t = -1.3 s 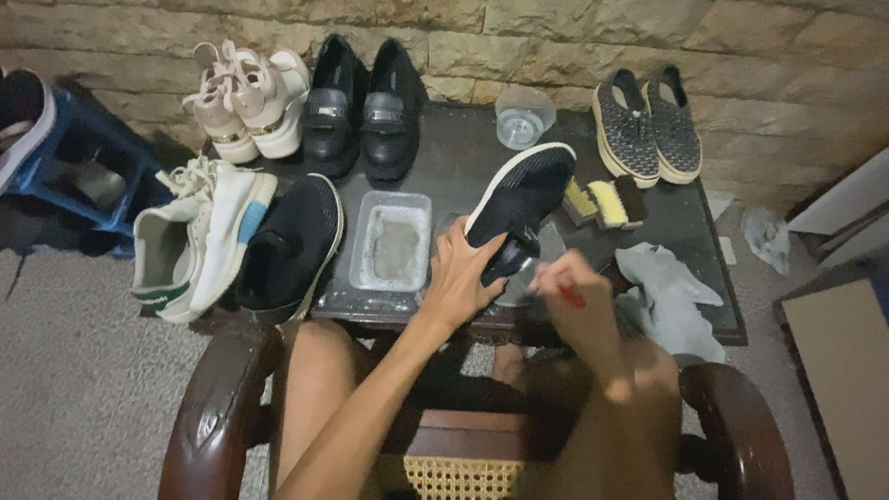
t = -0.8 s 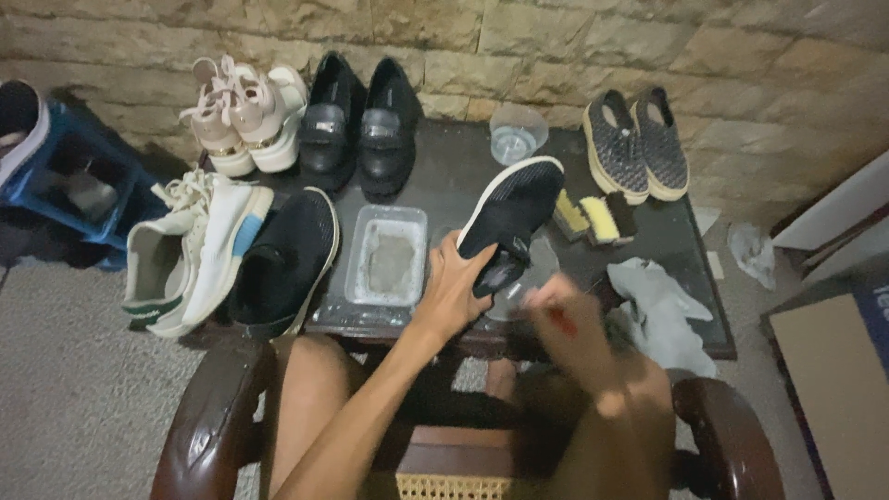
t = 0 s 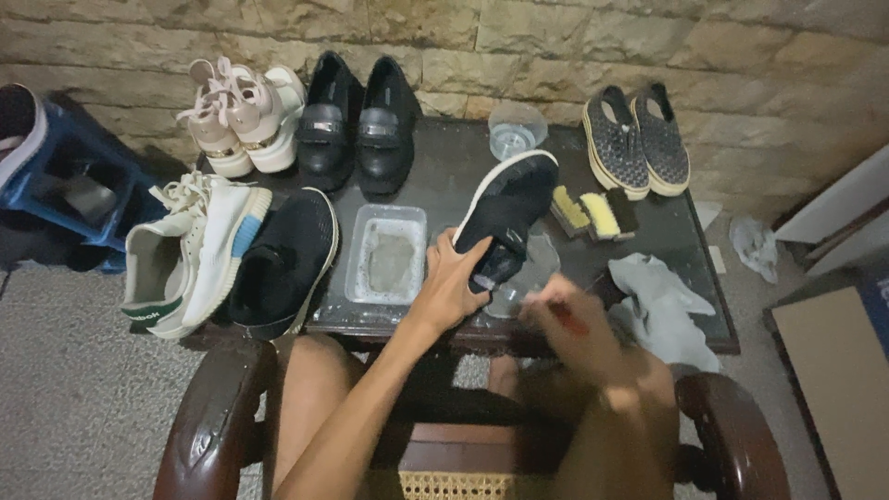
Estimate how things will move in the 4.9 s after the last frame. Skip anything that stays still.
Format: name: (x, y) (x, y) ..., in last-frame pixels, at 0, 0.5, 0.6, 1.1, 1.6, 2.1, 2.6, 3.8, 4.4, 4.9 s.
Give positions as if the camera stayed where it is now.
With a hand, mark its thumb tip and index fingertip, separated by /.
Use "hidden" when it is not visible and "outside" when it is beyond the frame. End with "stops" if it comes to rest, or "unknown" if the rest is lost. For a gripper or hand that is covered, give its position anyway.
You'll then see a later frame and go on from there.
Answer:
black knit slip-on sneaker with white sole: (506, 217) (511, 220) (510, 217) (517, 222) stops
red-handled toothbrush: (554, 310) (552, 308) (558, 287) (556, 285) (544, 289) (551, 295) (547, 312) (556, 306) (550, 300) (545, 302)
left hand: (488, 295)/(487, 239) (490, 298)/(493, 242) (490, 294)/(494, 238) (491, 298)/(499, 244) (490, 294)/(497, 241) (490, 298)/(500, 243) stops
right hand: (531, 291)/(535, 306) (532, 289)/(534, 306) (542, 271)/(549, 290) (543, 265)/(551, 286) (513, 277)/(532, 290) (525, 274)/(535, 289) (519, 293)/(530, 308) (533, 290)/(539, 302) (524, 276)/(525, 286) (522, 291)/(535, 307)

